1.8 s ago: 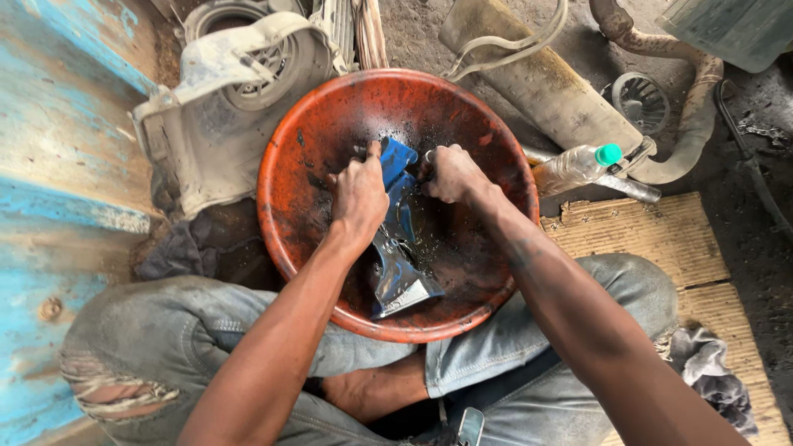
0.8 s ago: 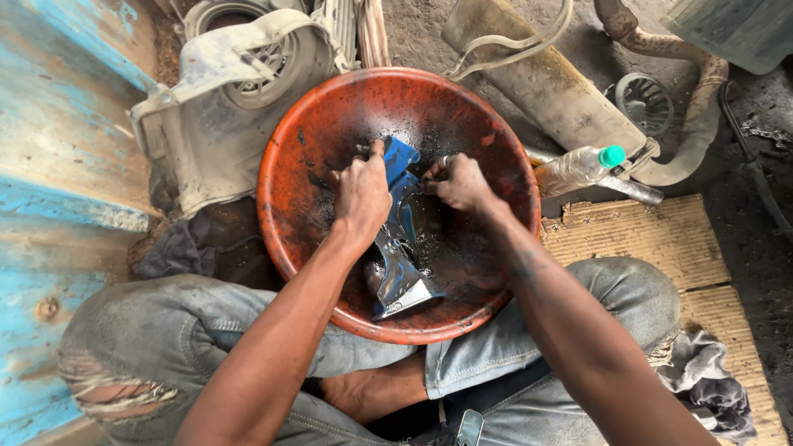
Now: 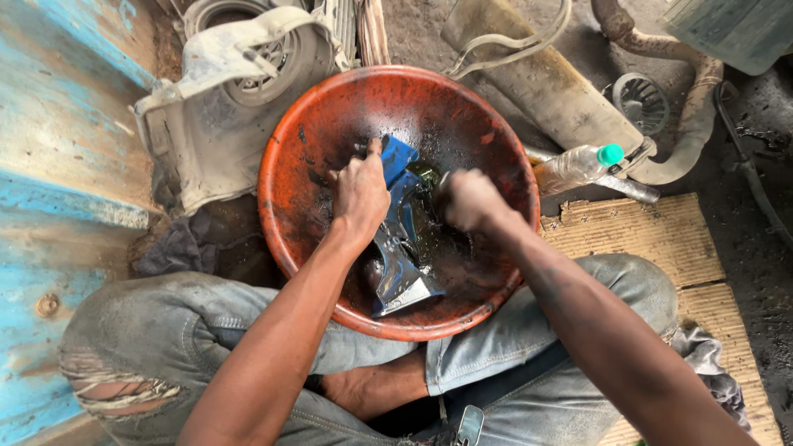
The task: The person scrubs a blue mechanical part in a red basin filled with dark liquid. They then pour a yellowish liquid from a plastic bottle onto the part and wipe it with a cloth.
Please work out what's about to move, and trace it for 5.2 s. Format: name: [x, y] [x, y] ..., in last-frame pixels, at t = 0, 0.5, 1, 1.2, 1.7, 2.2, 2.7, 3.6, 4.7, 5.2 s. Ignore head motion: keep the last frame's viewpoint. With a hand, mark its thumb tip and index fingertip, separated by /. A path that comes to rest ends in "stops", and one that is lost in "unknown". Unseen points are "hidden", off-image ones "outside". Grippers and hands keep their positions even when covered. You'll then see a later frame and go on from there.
blue mechanical part: [399, 229] [399, 234] [401, 226] [400, 227] [399, 227] [401, 227] [396, 215] [400, 210] [399, 206] [390, 180]
small dark scrubbing rag: [439, 192] [415, 194] [419, 172] [422, 174] [432, 174] [425, 176] hidden hidden hidden hidden
left hand: [364, 183]/[373, 143] [370, 183]/[373, 144] [362, 181]/[373, 141] [368, 183]/[372, 138] [369, 182]/[371, 142] [368, 184]/[375, 142] [360, 177]/[364, 136] [370, 176]/[367, 131] [382, 185]/[328, 185] [385, 184]/[414, 206]
right hand: [455, 211]/[437, 207] [412, 201]/[413, 190] [423, 181]/[427, 177] [429, 177]/[431, 168] [444, 174]/[439, 169] [443, 204]/[430, 188] [453, 208]/[448, 199] [407, 218]/[380, 208] [452, 185]/[449, 167] [421, 232]/[408, 219]

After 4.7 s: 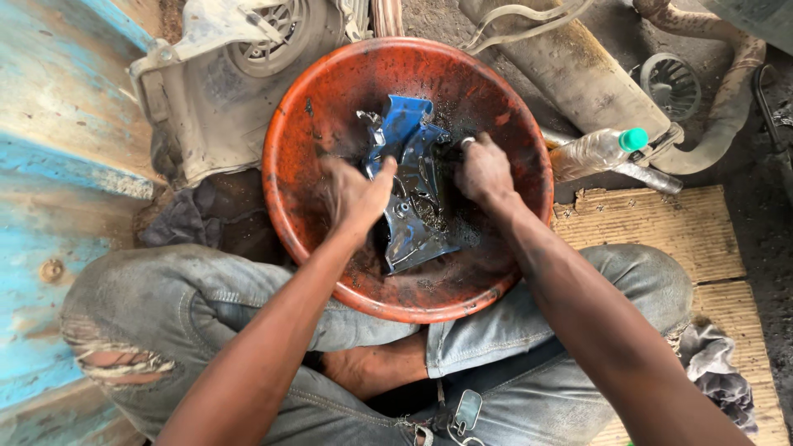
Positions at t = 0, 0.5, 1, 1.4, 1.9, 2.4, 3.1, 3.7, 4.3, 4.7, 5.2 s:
blue mechanical part: [408, 186] [400, 158] [403, 165] [407, 160] [410, 165] [407, 161] [420, 161] [424, 177] [405, 144] [394, 147] [394, 146]
small dark scrubbing rag: hidden hidden hidden [414, 228] [445, 220] [416, 242] hidden hidden hidden hidden hidden
left hand: [391, 162]/[336, 160] [394, 162]/[423, 186] [392, 160]/[423, 182] [395, 157]/[429, 180] [398, 165]/[430, 191] [396, 168]/[415, 184] [406, 171]/[438, 205] [424, 216]/[417, 227] [362, 188]/[344, 167] [358, 189]/[355, 172] [380, 201]/[377, 186]
right hand: [464, 167]/[462, 148] [429, 212]/[416, 198] [420, 229]/[406, 216] [440, 231]/[413, 221] [445, 228]/[438, 221] [451, 241]/[423, 227] [433, 231]/[432, 221] [470, 191]/[458, 184] [463, 180]/[469, 176] [445, 205]/[438, 199] [436, 150]/[435, 135]

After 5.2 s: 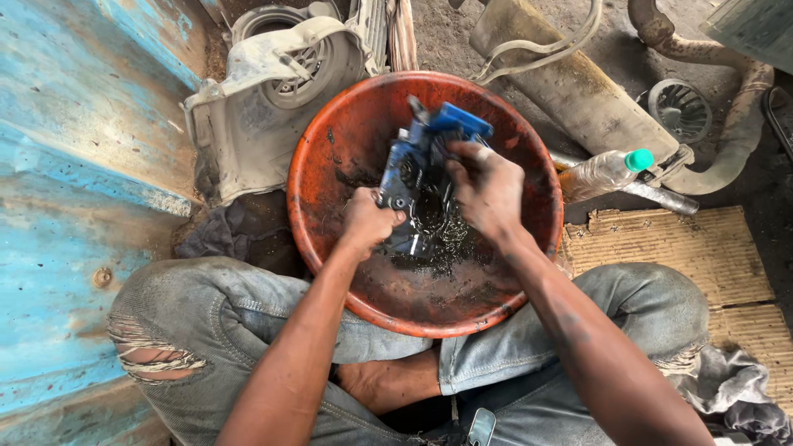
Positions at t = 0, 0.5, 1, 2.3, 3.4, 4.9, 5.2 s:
blue mechanical part: [415, 167] [436, 184] [449, 185] [445, 171] [441, 171] [434, 169] [414, 159]
left hand: [401, 217]/[399, 204] [400, 221]/[401, 214] [408, 222]/[414, 216] [402, 218]/[404, 194] [403, 206]/[413, 188] [415, 209]/[420, 185] [394, 189]/[392, 178]
right hand: [453, 169]/[452, 156] [443, 204]/[442, 183] [450, 198]/[440, 180] [460, 218]/[468, 196] [495, 204]/[483, 191] [453, 144]/[459, 138] [468, 179]/[476, 179]

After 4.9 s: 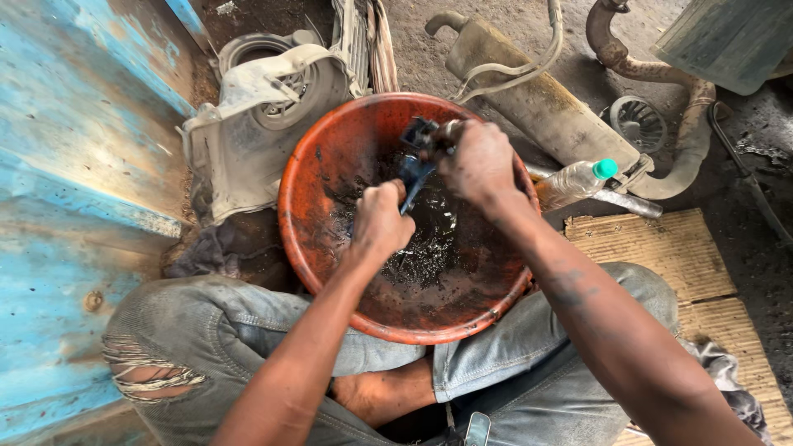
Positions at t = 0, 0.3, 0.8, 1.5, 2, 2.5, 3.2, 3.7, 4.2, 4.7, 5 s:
blue mechanical part: [411, 176] [392, 167] [401, 179] [404, 166] [407, 162] [407, 178] [402, 180] [419, 194] stops
small dark scrubbing rag: hidden hidden hidden [396, 172] [395, 182] hidden hidden hidden hidden [418, 211] [419, 207]
left hand: [396, 214]/[399, 191] [375, 196]/[372, 187] [370, 220]/[372, 197] [370, 220]/[369, 197] [372, 220]/[373, 195] [382, 191]/[385, 202] [378, 200]/[366, 195] [393, 207]/[384, 213] stops
right hand: [428, 150]/[433, 145] [444, 182]/[451, 182] [445, 224]/[451, 215] [385, 170]/[391, 175] [390, 182]/[390, 177] [380, 247]/[378, 242] [411, 195]/[407, 184] [423, 222]/[424, 211] [420, 213]/[418, 218] [420, 220]/[414, 211] [436, 218]/[420, 210]

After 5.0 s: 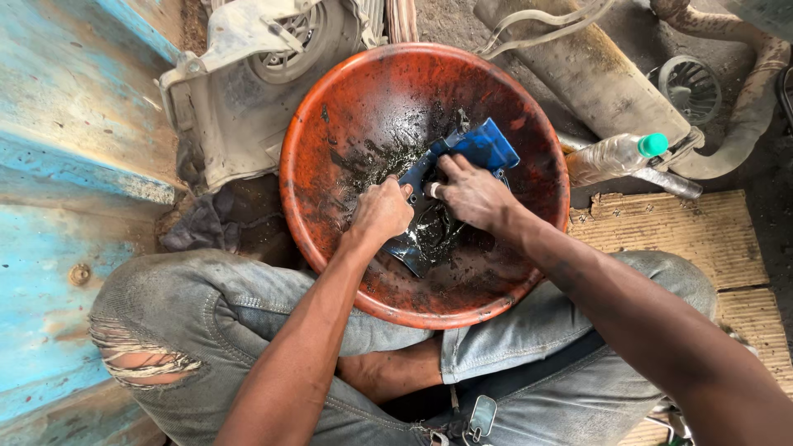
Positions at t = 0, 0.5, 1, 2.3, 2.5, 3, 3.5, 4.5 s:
blue mechanical part: [434, 176] [435, 171] [438, 164] [434, 162] [427, 160] [441, 157] [429, 148] [448, 137]
small dark scrubbing rag: [433, 188] [436, 181] [439, 174] hidden hidden hidden [474, 184] hidden
left hand: [408, 188]/[396, 192] [405, 187]/[394, 192] [405, 187]/[390, 183] [402, 183]/[391, 191] [402, 184]/[391, 194] [404, 184]/[393, 192] [387, 168]/[377, 165] [399, 163]/[386, 165]
right hand: [450, 201]/[433, 191] [447, 197]/[426, 190] [438, 176]/[439, 169] [445, 212]/[424, 187] [457, 189]/[440, 184] [429, 199]/[432, 190] [471, 199]/[473, 192] [473, 211]/[473, 207]

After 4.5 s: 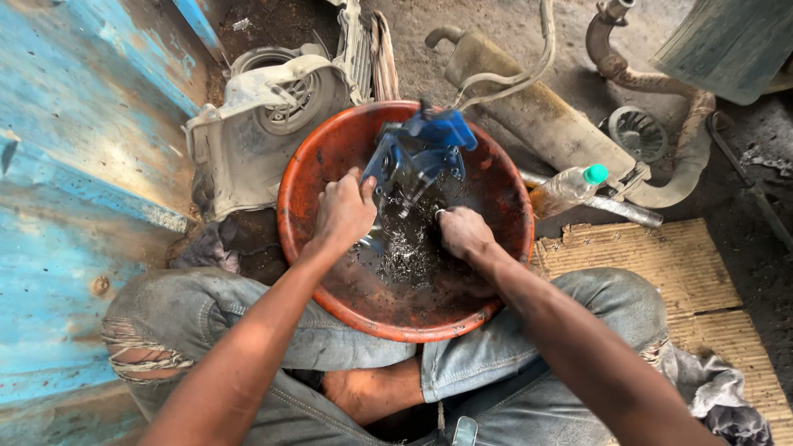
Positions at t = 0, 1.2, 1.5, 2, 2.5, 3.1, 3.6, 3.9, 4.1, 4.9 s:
blue mechanical part: [409, 161] [398, 175] [395, 172] [394, 174] [394, 174] [395, 180] [396, 180] [398, 182] [398, 181] [384, 211]
small dark scrubbing rag: hidden [393, 194] [393, 184] hidden hidden hidden hidden [443, 175] [443, 212] hidden
left hand: [368, 182]/[360, 185] [383, 221]/[356, 193] [382, 223]/[358, 200] [380, 221]/[354, 200] [380, 223]/[356, 206] [382, 223]/[354, 203] [382, 221]/[357, 201] [383, 219]/[357, 194] [377, 215]/[357, 197] [368, 231]/[372, 214]
right hand: [444, 229]/[445, 227] [392, 194]/[392, 188] [383, 186]/[391, 177] [393, 194]/[388, 196] [398, 198]/[388, 187] [419, 177]/[415, 158] [432, 147]/[421, 140] [446, 185]/[449, 181] [441, 217]/[448, 218] [616, 156]/[613, 163]

